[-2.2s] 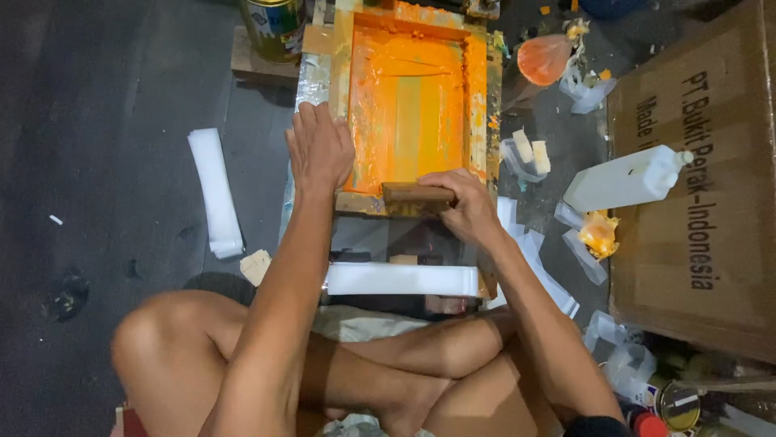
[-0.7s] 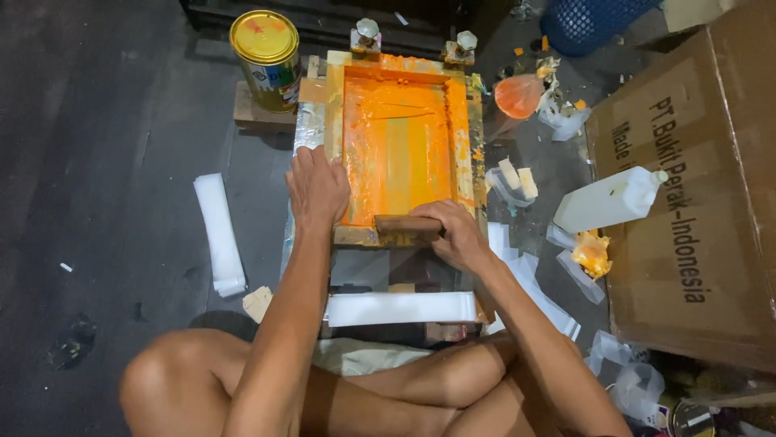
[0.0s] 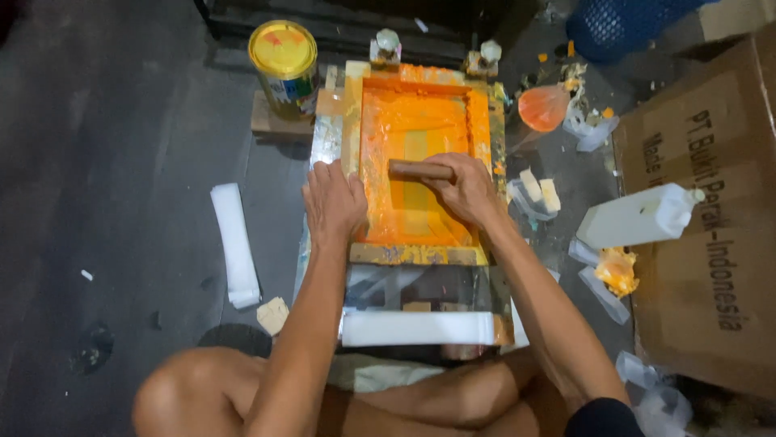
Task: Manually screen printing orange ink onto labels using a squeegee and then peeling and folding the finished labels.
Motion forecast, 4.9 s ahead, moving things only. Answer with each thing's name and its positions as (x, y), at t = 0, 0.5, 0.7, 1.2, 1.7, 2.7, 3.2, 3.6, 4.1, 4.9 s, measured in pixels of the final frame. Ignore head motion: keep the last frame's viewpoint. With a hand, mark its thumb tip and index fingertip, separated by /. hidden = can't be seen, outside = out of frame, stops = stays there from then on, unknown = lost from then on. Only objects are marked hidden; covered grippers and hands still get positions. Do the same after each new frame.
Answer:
wooden squeegee: (421, 170) (427, 244) (428, 243) (429, 241) (430, 242) (436, 253) stops
orange-inked wooden screen frame: (416, 165) (420, 161) (421, 158) (420, 160) (423, 162) (431, 174) (433, 182) (437, 183) (439, 183) (433, 171)
left hand: (352, 175)/(342, 167) (354, 175)/(343, 166) (355, 172)/(346, 163) (355, 171)/(346, 163) (358, 176)/(344, 166) (356, 229)/(345, 213) (353, 232)/(346, 217) (349, 245)/(348, 229) (352, 246)/(351, 230) (369, 182)/(354, 182)
right hand: (426, 177)/(421, 167) (440, 247)/(430, 240) (442, 245)/(429, 237) (440, 239)/(429, 235) (439, 242)/(431, 240) (472, 274)/(469, 240) (497, 270)/(490, 249) (498, 272)/(490, 257) (503, 272)/(495, 256) (494, 216)/(491, 202)

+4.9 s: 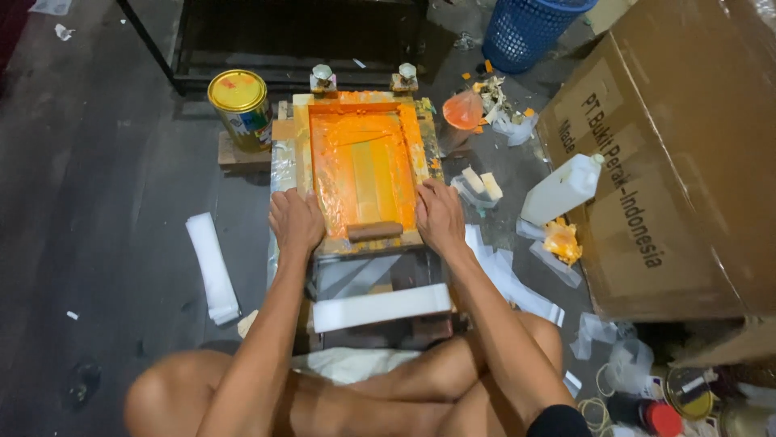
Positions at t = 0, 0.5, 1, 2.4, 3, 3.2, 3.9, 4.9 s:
wooden squeegee: (375, 231) (375, 231) (375, 231) (375, 231) (375, 231) (375, 231) (375, 231) (355, 159)
left hand: (311, 190)/(301, 195) (304, 185)/(299, 191) (302, 185)/(298, 190) (304, 185)/(298, 191) (307, 186)/(298, 192) (307, 185)/(298, 191) (307, 190)/(293, 188) (299, 190)/(290, 179)
right hand: (419, 199)/(416, 188) (414, 153)/(410, 144) (417, 153)/(412, 146) (429, 160)/(429, 163) (411, 152)/(413, 148) (414, 141)/(411, 144) (468, 207)/(478, 169) (364, 167)/(353, 156)

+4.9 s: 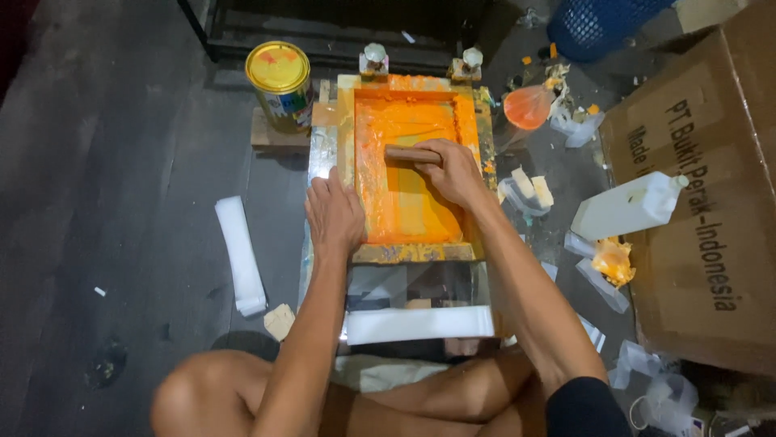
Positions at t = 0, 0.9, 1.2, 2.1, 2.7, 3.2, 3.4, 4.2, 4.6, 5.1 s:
wooden squeegee: (413, 155) (419, 158) (413, 164) (418, 158) (422, 247) (421, 214) (415, 159) (420, 243) (414, 151) (415, 227)
right hand: (421, 166)/(411, 152) (431, 170)/(417, 155) (420, 176)/(410, 160) (431, 166)/(416, 151) (437, 250)/(420, 243) (437, 226)/(418, 212) (431, 168)/(412, 155) (432, 248)/(414, 240) (425, 163)/(411, 146) (429, 232)/(410, 221)

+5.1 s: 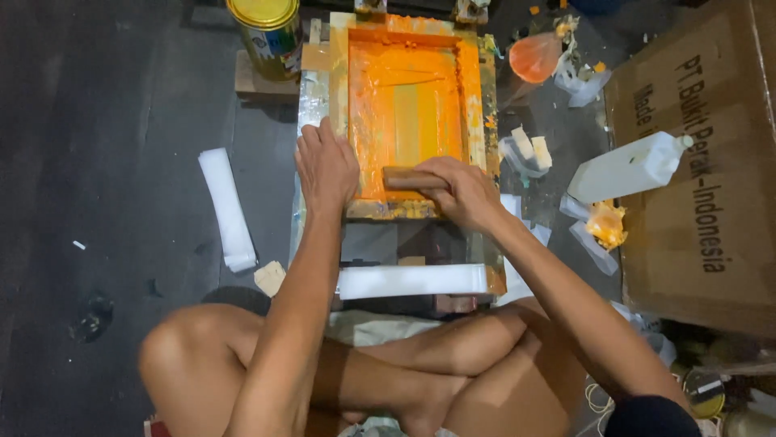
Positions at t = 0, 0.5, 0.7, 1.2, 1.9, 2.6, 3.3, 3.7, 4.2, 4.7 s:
wooden squeegee: (415, 180) (420, 180) (415, 107) (415, 173) (417, 106) (420, 197) (474, 156) (479, 161) (481, 168) (481, 168)
orange-inked wooden screen frame: (407, 115) (410, 119) (409, 123) (409, 117) (407, 116) (405, 116) (406, 110) (406, 113) (407, 103) (427, 59)
left hand: (342, 136)/(329, 122) (344, 136)/(331, 122) (347, 134)/(335, 122) (345, 139)/(331, 124) (344, 134)/(330, 119) (341, 135)/(328, 118) (339, 130)/(330, 119) (342, 190)/(332, 180) (356, 215)/(335, 186) (363, 132)/(319, 101)
right hand: (429, 185)/(410, 172) (431, 185)/(414, 177) (431, 117)/(413, 102) (428, 179)/(410, 167) (430, 118)/(414, 100) (432, 204)/(417, 193) (471, 166)/(477, 175) (477, 181)/(495, 179) (471, 247)/(470, 234) (418, 249)/(415, 221)

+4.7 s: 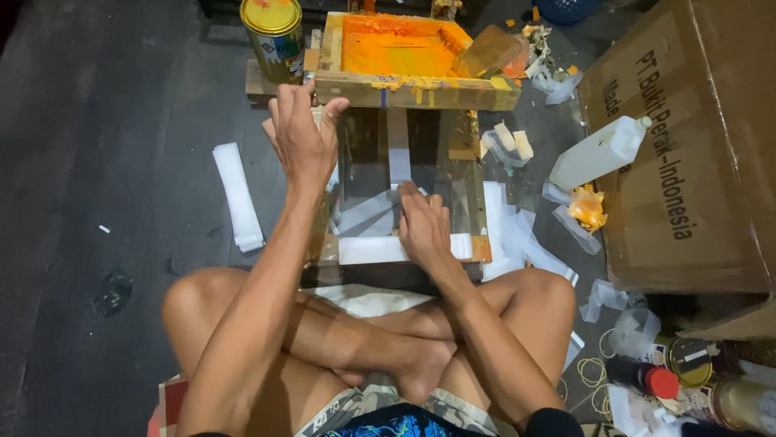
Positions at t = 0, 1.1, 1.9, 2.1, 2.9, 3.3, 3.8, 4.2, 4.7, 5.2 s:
orange-inked wooden screen frame: (406, 58) (399, 81) (391, 116) stops
stack of white label strips: (239, 197) (239, 197) (239, 197) (239, 197) (239, 197) (237, 208) (236, 206) (252, 210) (252, 207) (252, 204)
translucent white label strip: (399, 151) (470, 214) (240, 167) (195, 172) (243, 186) (261, 193) (253, 192) (260, 193) (261, 206) (262, 201)
left hand: (348, 98)/(314, 79) (352, 154)/(328, 138) (202, 177)/(199, 177) (180, 201)/(194, 207) (222, 199)/(230, 202) (225, 201)/(221, 193) (231, 205)/(221, 194) (241, 202)/(230, 196) (249, 198)/(241, 202) (247, 200)/(238, 209)
right hand: (404, 216)/(400, 191) (495, 191)/(477, 198) (291, 153)/(276, 144) (220, 169)/(201, 156) (264, 214)/(255, 203) (256, 194)/(269, 180) (255, 191)/(259, 192) (252, 185)/(268, 166) (257, 202)/(262, 197) (273, 196)/(269, 195)

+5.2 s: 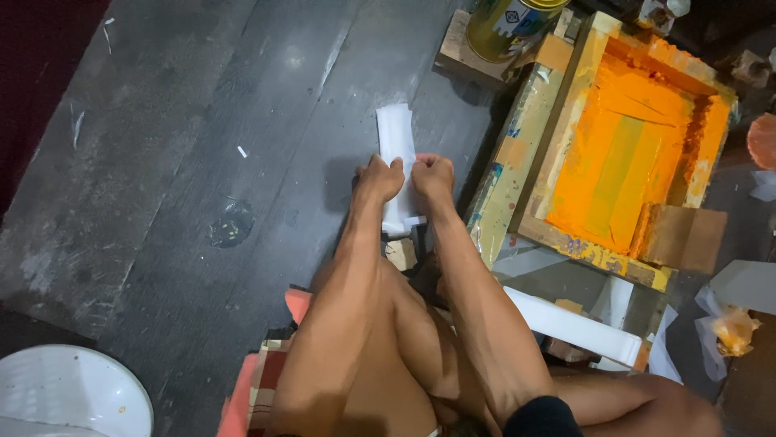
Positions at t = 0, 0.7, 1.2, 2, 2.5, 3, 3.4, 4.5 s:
stack of white label strips: (399, 168) (393, 164) (395, 163) (393, 167) (388, 160) (395, 164) (408, 180) (408, 180)
left hand: (396, 161)/(373, 160) (386, 169)/(371, 158) (394, 174)/(375, 157) (392, 183)/(369, 161) (388, 166)/(368, 145) (413, 166)/(402, 141) (504, 316)/(516, 294) (562, 254)/(556, 243)
right hand: (421, 166)/(414, 161) (410, 157)/(411, 159) (414, 156)/(411, 155) (407, 158)/(405, 159) (405, 160)/(394, 152) (469, 192)/(456, 172) (566, 334)/(581, 316) (674, 363)/(680, 346)

